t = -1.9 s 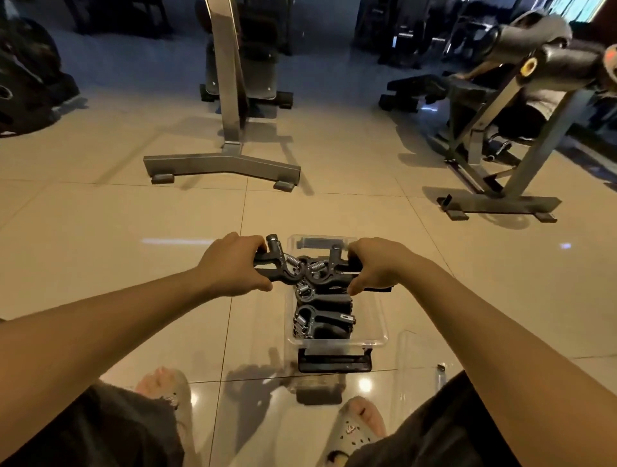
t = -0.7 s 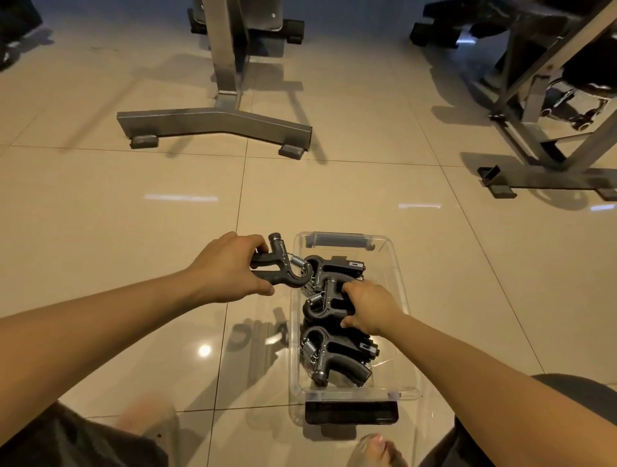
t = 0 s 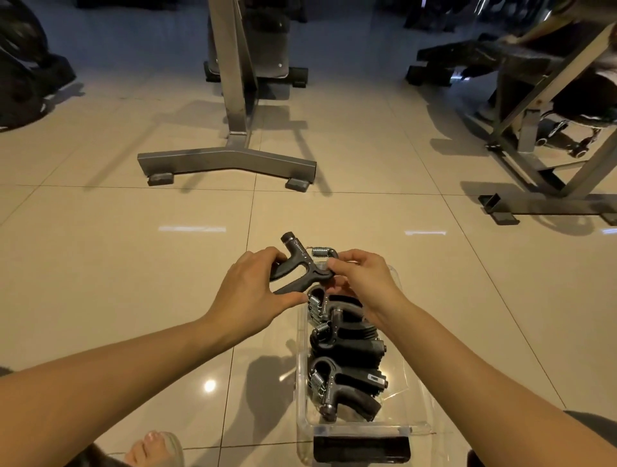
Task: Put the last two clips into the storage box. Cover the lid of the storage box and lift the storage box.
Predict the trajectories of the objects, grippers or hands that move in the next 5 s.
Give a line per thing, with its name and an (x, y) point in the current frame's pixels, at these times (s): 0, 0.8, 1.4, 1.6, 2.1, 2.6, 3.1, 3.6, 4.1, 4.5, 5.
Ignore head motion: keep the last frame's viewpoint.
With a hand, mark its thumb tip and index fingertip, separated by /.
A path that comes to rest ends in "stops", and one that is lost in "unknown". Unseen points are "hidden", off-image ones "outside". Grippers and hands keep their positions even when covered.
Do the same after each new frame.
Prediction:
black hand gripper: (301, 267) (304, 274) (330, 286) (328, 291) (335, 292) stops
clear plastic lid with black handle: outside outside outside outside outside outside outside outside (554, 454) (489, 364) (367, 302)
left hand: (310, 294)/(287, 265) (291, 246)/(289, 239) (311, 347)/(304, 292) (306, 353)/(304, 295) (304, 352)/(302, 294) (414, 408)/(415, 355) (484, 426)/(481, 365) (506, 404)/(460, 365) (532, 322)/(492, 316) (397, 237)/(396, 243) (267, 243)/(275, 240)
right hand: (327, 263)/(331, 262) (303, 292)/(316, 268) (349, 294)/(346, 279) (347, 297)/(345, 285) (357, 295)/(358, 270) (528, 430)/(545, 415) outside outside outside outside (567, 357)/(562, 343)

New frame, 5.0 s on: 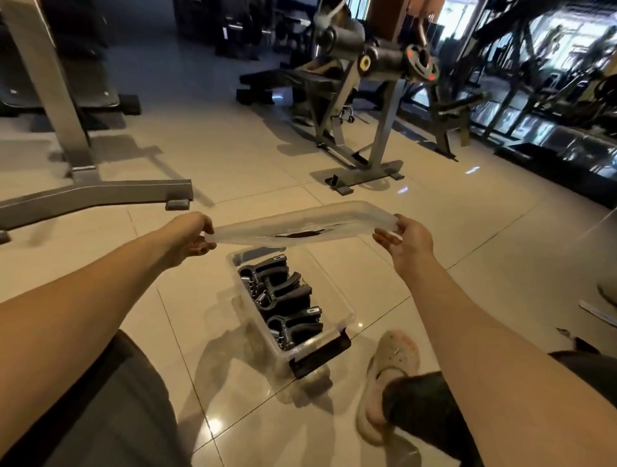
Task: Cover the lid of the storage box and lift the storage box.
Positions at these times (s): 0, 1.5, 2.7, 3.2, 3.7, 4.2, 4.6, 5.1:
clear plastic lid with black handle: (303, 226) (279, 277) (281, 311) (282, 309) (283, 312) (244, 386) outside outside
clear plastic storage box with black latches: (289, 308) (289, 308) (289, 308) (299, 314) (303, 317) (283, 381) outside outside
left hand: (207, 233)/(208, 233) (274, 340)/(266, 351) (253, 351)/(237, 387) (299, 353)/(282, 369) (305, 359)/(284, 368) outside outside outside
right hand: (392, 223)/(389, 219) (291, 217)/(292, 224) (305, 255)/(308, 257) (295, 264)/(293, 260) (300, 263)/(294, 263) (251, 300)/(237, 307) outside unknown

